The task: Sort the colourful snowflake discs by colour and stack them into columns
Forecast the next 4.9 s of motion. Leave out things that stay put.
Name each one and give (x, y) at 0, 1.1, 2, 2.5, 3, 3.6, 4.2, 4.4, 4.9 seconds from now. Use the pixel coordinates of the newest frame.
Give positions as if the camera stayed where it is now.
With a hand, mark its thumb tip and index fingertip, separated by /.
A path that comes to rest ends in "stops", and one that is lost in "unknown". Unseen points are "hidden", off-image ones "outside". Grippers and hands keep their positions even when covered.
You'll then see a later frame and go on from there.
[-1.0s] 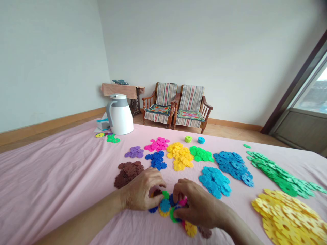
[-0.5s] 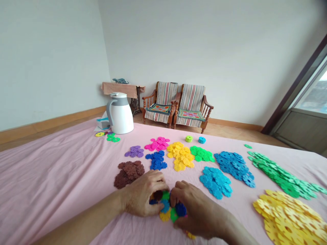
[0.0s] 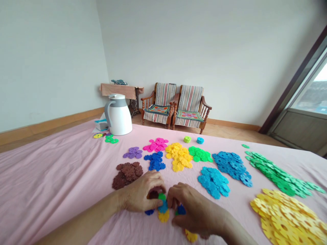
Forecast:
green snowflake disc: (162, 197) (160, 184) (179, 176) (193, 165) hidden hidden hidden hidden hidden
light blue snowflake disc: (163, 207) (163, 207) (163, 207) (163, 206) (161, 183) stops
light blue snowflake disc: hidden (215, 217) (215, 217) (215, 217) (215, 217) (199, 206) (186, 197) stops
yellow snowflake disc: (191, 235) (191, 235) (191, 235) (191, 235) (192, 234) (177, 216) (166, 204) stops
left hand: (161, 206)/(165, 198) (161, 186)/(161, 183) (162, 184)/(162, 183) (172, 229)/(178, 198) outside/(203, 223) (198, 213)/(199, 213) (159, 183)/(163, 182) (159, 186)/(165, 182) (160, 186)/(165, 182)
right hand: (181, 223)/(172, 211) (203, 164)/(202, 163) (181, 178)/(183, 183) (191, 165)/(190, 169) (203, 158)/(202, 160) (202, 160)/(200, 162) (193, 200)/(191, 194) (192, 202)/(189, 195) (192, 202)/(186, 197)

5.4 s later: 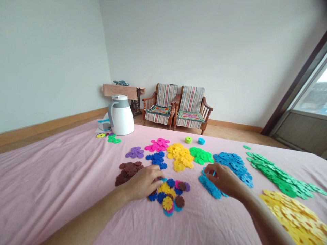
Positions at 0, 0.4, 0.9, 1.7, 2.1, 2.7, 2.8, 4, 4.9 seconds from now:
light blue snowflake disc: (164, 180) (168, 178) (200, 181) hidden hidden hidden hidden hidden hidden
purple snowflake disc: (186, 186) (186, 186) (186, 186) (186, 186) (186, 186) (186, 186) (186, 186) (186, 186) (180, 183)
pink snowflake disc: (171, 209) (171, 209) (172, 209) (171, 196) stops
brown snowflake disc: (179, 201) (179, 201) (179, 201) (182, 200) (191, 211) stops
brown snowflake disc: (182, 186) (182, 186) (182, 186) (182, 186) (182, 186) (183, 185) (182, 185) (142, 168) hidden
yellow snowflake disc: (168, 203) (168, 203) (168, 203) (167, 191) stops
left hand: (164, 182)/(166, 183) (166, 175)/(165, 180) (171, 218)/(176, 204) (172, 198)/(173, 194) (167, 182)/(168, 184) (166, 184)/(168, 188) (166, 184)/(168, 189) (139, 168)/(138, 172) (164, 181)/(167, 181)
right hand: (209, 175)/(205, 176) (180, 181)/(176, 178) (204, 177)/(202, 180) (185, 208)/(178, 202) (191, 181)/(190, 184) (188, 189)/(183, 186) (188, 189)/(183, 186) (187, 173)/(187, 180) (186, 184)/(187, 186)

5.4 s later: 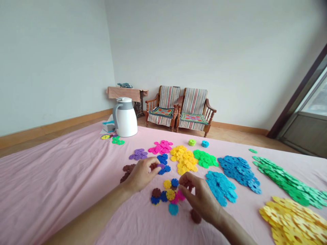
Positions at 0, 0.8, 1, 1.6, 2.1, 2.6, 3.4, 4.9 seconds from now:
pink snowflake disc: (181, 195) (181, 195) (181, 195) (181, 195) (181, 195) (182, 196) (183, 197) (164, 157)
dark blue snowflake disc: (164, 196) (164, 196) (164, 195) (158, 178) (159, 172) hidden hidden hidden
dark blue snowflake disc: (175, 183) (175, 183) (175, 183) (175, 183) (175, 183) (176, 183) (163, 169) hidden
left hand: (160, 168)/(160, 170) (165, 191)/(165, 185) (169, 206)/(172, 193) (162, 180)/(169, 179) (163, 175)/(169, 174) (166, 186)/(173, 187) (162, 170)/(165, 168) (164, 158)/(164, 160)
right hand: (182, 187)/(181, 188) (185, 185)/(185, 190) (185, 186)/(184, 191) (185, 186)/(183, 191) (184, 185)/(182, 188) (179, 187)/(176, 182) (185, 190)/(185, 192) (184, 179)/(183, 181)

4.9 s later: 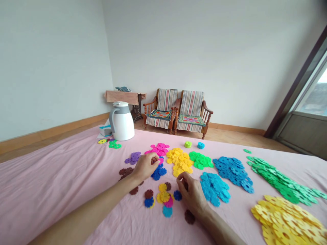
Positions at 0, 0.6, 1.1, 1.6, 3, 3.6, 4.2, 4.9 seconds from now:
pink snowflake disc: (169, 202) (170, 201) (161, 171) (156, 151) hidden hidden hidden hidden
dark blue snowflake disc: (149, 202) (149, 202) (149, 202) (149, 202) (149, 202) (152, 204) (153, 173) hidden
dark blue snowflake disc: (177, 195) (177, 195) (177, 195) (177, 195) (177, 195) (177, 195) (177, 195) (168, 188)
brown snowflake disc: (149, 194) (149, 194) (149, 194) (149, 194) (138, 185) hidden hidden hidden
left hand: (160, 161)/(160, 163) (170, 209)/(174, 201) (174, 195)/(174, 201) (153, 158)/(155, 152) (141, 200)/(146, 195) (148, 211)/(154, 202) (153, 175)/(157, 169) (165, 189)/(166, 189)
right hand: (179, 181)/(178, 184) (181, 177)/(180, 181) (180, 178)/(179, 182) (179, 179)/(179, 183) (172, 189)/(168, 185) (178, 183)/(174, 181) (181, 197)/(179, 194) (173, 194)/(173, 192)

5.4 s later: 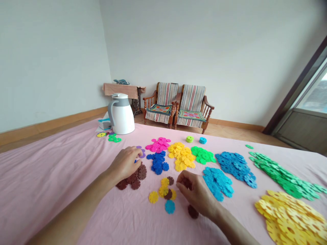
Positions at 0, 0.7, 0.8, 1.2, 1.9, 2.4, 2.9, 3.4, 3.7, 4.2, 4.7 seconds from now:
brown snowflake disc: (193, 212) (193, 212) (193, 212) (193, 212) (193, 212) (193, 212) (193, 212) (181, 198) (169, 184) (132, 162) hidden
left hand: (138, 160)/(143, 159) (161, 200)/(166, 195) (161, 200)/(165, 196) (161, 198)/(164, 195) (159, 185)/(162, 187) (159, 187)/(165, 186) (158, 185)/(164, 185) (166, 184)/(168, 182) (169, 189)/(168, 189) (135, 162)/(138, 163) (136, 162)/(139, 162)
right hand: (180, 186)/(178, 189) (179, 213)/(171, 205) (179, 214)/(172, 204) (178, 208)/(173, 208) (184, 192)/(179, 188) (180, 195)/(178, 194) (191, 202)/(189, 199) (187, 203)/(184, 200) (171, 192)/(173, 189) (176, 179)/(175, 179) (176, 181)/(173, 182)

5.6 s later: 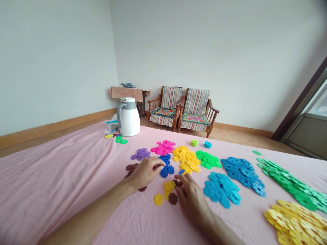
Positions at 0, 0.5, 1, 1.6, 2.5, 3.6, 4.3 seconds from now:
brown snowflake disc: (177, 184) (177, 184) (170, 179) (145, 168) hidden hidden hidden
yellow snowflake disc: (159, 199) (159, 199) (159, 199) (159, 199) (159, 199) (164, 192) (172, 189)
yellow snowflake disc: (168, 194) (168, 194) (168, 194) (168, 194) (168, 194) (176, 196) (179, 192)
yellow snowflake disc: (170, 186) (170, 186) (170, 186) (170, 186) (170, 186) (180, 192) (180, 191)
left hand: (164, 167)/(168, 168) (168, 180)/(168, 183) (169, 178)/(167, 182) (150, 169)/(144, 170) (156, 208)/(160, 199) (164, 200)/(167, 193) (170, 196)/(176, 187)
right hand: (181, 187)/(174, 181) (180, 187)/(179, 186) (178, 185)/(179, 188) (179, 200)/(177, 201) (180, 180)/(173, 172) (182, 192)/(178, 186) (178, 198)/(175, 194)

